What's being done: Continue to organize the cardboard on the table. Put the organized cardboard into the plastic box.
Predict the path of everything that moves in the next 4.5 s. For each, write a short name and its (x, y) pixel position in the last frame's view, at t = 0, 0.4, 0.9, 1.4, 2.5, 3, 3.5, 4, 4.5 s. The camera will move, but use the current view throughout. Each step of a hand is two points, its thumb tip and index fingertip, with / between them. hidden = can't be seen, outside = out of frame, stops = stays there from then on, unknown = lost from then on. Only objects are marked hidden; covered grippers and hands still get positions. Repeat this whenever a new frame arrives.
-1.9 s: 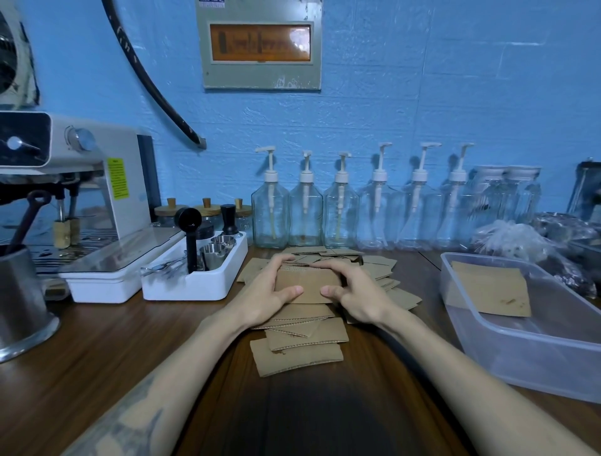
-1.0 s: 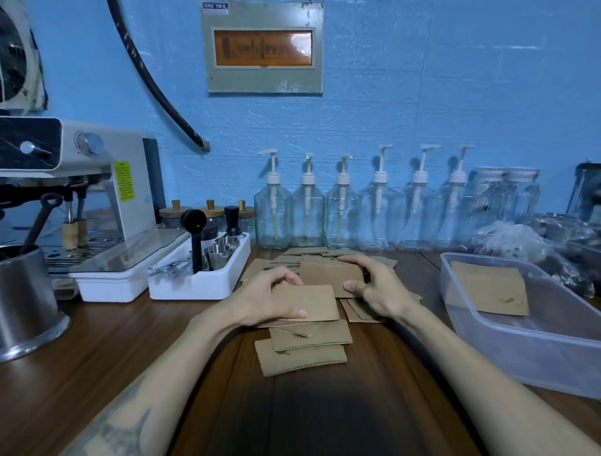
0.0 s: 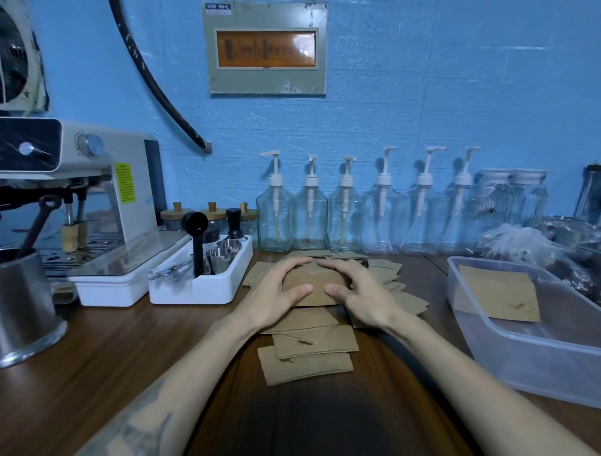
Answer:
stack of brown cardboard sleeves: (315, 286) (311, 290) (308, 290) (310, 288) (518, 275) (519, 314) (504, 303) (507, 304) (514, 305)
left hand: (311, 285)/(312, 257) (310, 294)/(308, 257) (311, 296)/(300, 270) (314, 299)/(303, 266) (454, 275)/(438, 267) (480, 302)/(464, 274) (483, 305)/(463, 274) (497, 290)/(466, 273) (451, 281)/(436, 265)
right hand: (325, 285)/(317, 260) (317, 278)/(316, 262) (315, 286)/(310, 267) (320, 280)/(316, 264) (526, 266)/(525, 258) (515, 309)/(510, 297) (503, 298)/(503, 276) (507, 303)/(504, 277) (470, 278)/(474, 260)

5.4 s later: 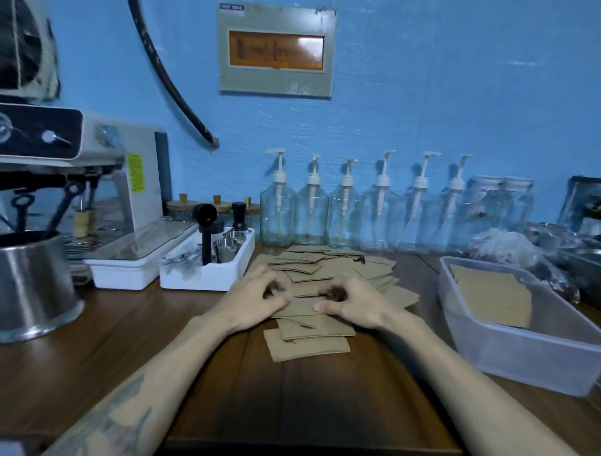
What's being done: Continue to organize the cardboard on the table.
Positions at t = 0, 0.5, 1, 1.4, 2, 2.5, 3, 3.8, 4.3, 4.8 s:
brown cardboard sleeve stack: (300, 307) (305, 299) (312, 285) (318, 283) (329, 282) (318, 284) (321, 286) (311, 287) (311, 288) (321, 285)
brown cardboard sleeve: (308, 322) (308, 322) (308, 322) (298, 313) (289, 294) (279, 273) (296, 270) hidden hidden hidden
left hand: (292, 295)/(286, 290) (299, 296)/(292, 286) (289, 290)/(283, 272) (293, 310)/(285, 297) (286, 296)/(275, 277) (280, 257)/(274, 242) (282, 260)/(290, 244) (300, 287)/(299, 273) (297, 288)/(300, 273) (318, 306)/(312, 303)
right hand: (311, 304)/(318, 293) (317, 309)/(329, 285) (342, 288)/(337, 275) (342, 288)/(343, 280) (345, 287)/(342, 274) (339, 289)/(334, 270) (339, 288)/(334, 273) (326, 292)/(319, 271) (330, 288)/(319, 267) (340, 287)/(334, 271)

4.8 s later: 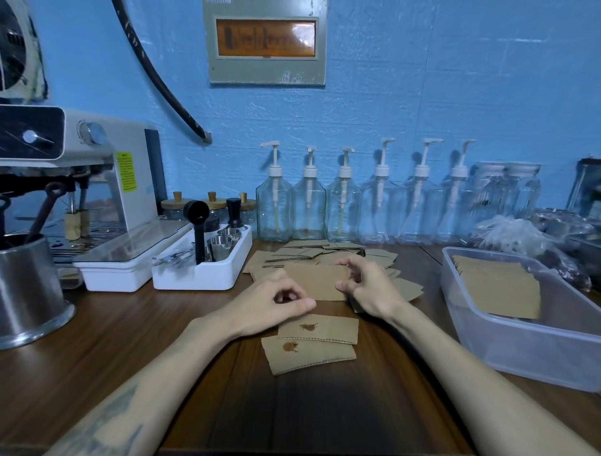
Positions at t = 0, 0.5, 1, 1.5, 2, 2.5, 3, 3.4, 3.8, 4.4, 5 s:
brown cardboard sleeve stack: (317, 281) (318, 281) (333, 284) (325, 295) (306, 286) (307, 286) (321, 282) (320, 282) (321, 282) (327, 284) (307, 285)
stained cardboard sleeve: (319, 329) (317, 319) (300, 279) (306, 279) (306, 286) (307, 286) hidden hidden hidden hidden hidden
stained cardboard sleeve: (309, 354) (309, 354) (309, 354) (309, 354) (309, 354) (309, 354) (309, 354) (313, 348) (306, 333) (294, 277) (306, 285)
left hand: (314, 304)/(309, 300) (314, 334)/(312, 302) (291, 282)/(275, 256) (298, 278)/(305, 260) (300, 284)/(295, 253) (302, 285)/(294, 273) (304, 281)/(289, 261) (331, 352)/(330, 320) (323, 345)/(324, 301) (282, 262)/(277, 255) (296, 293)/(283, 258)
right hand: (339, 282)/(332, 266) (340, 282)/(333, 266) (341, 282)/(330, 265) (344, 285)/(328, 265) (334, 292)/(318, 265) (327, 288)/(313, 265) (342, 288)/(329, 267) (339, 290)/(327, 266) (338, 289)/(327, 265) (336, 288)/(325, 264) (352, 292)/(321, 265)

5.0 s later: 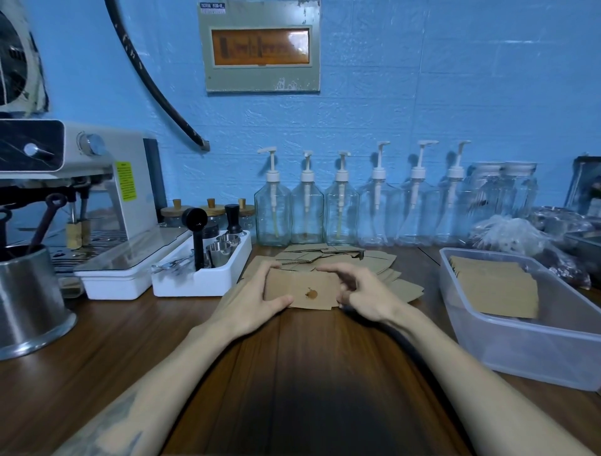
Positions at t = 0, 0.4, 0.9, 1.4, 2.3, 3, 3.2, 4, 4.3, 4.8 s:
brown cardboard sleeve stack: (305, 289) (306, 291) (305, 291) (276, 280) (281, 288) (276, 284) (274, 283) (283, 288) (290, 290) (320, 285)
brown cardboard sleeve: hidden hidden hidden (328, 267) (304, 252) (337, 262) (320, 264) hidden hidden hidden
left hand: (294, 297)/(281, 263) (300, 298)/(293, 263) (297, 296)/(297, 273) (265, 287)/(264, 267) (269, 294)/(269, 276) (264, 291)/(259, 272) (263, 291)/(256, 271) (280, 291)/(275, 276) (280, 290)/(278, 276) (278, 257)/(277, 252)
right hand: (350, 295)/(318, 269) (323, 290)/(312, 264) (324, 291)/(312, 267) (324, 261)/(323, 257) (316, 268)/(319, 242) (331, 261)/(336, 234) (330, 275)/(323, 257) (293, 296)/(302, 251) (301, 295)/(298, 273) (333, 288)/(331, 268)

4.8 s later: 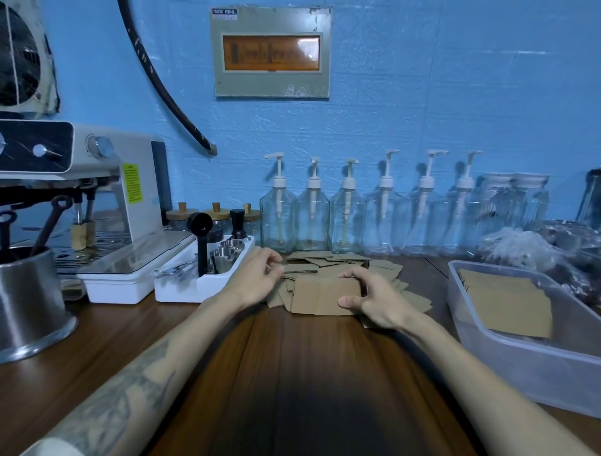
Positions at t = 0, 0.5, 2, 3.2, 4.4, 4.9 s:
brown cardboard sleeve stack: (325, 295) (323, 294) (324, 294) (311, 299) (303, 297) (301, 299)
brown cardboard sleeve: (297, 268) (301, 269) (291, 284) hidden hidden hidden
brown cardboard sleeve: hidden hidden hidden hidden (365, 278) (341, 267)
left hand: (282, 265)/(281, 259) (292, 268)/(284, 261) (298, 270)/(295, 250) (307, 305)/(308, 277) (297, 307)/(299, 276) (298, 312)/(296, 277)
right hand: (339, 298)/(337, 278) (337, 297)/(335, 278) (336, 298)/(333, 279) (325, 296)/(323, 278) (366, 279)/(378, 250) (369, 260)/(365, 246)

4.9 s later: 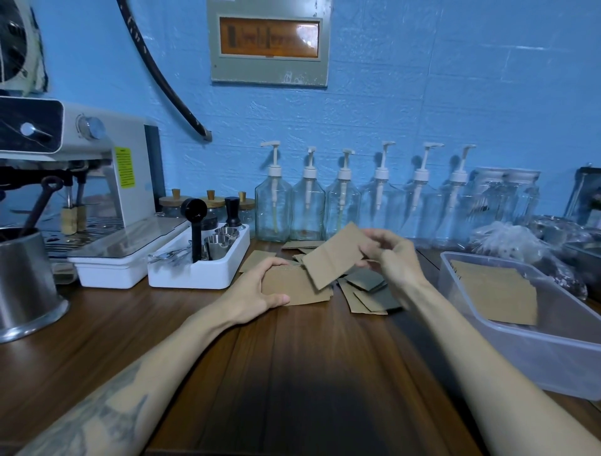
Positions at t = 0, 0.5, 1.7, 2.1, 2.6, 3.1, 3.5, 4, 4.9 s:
brown cardboard sleeve: hidden hidden (361, 281) (362, 282) (362, 281) (365, 272) (307, 262) hidden hidden
right hand: (363, 249)/(359, 236) (321, 290)/(326, 266) (362, 271)/(367, 261) (354, 282)/(371, 266) (350, 285)/(376, 260) (385, 257)/(378, 245) (335, 262)/(339, 256) (317, 288)/(314, 251) (372, 274)/(375, 264)

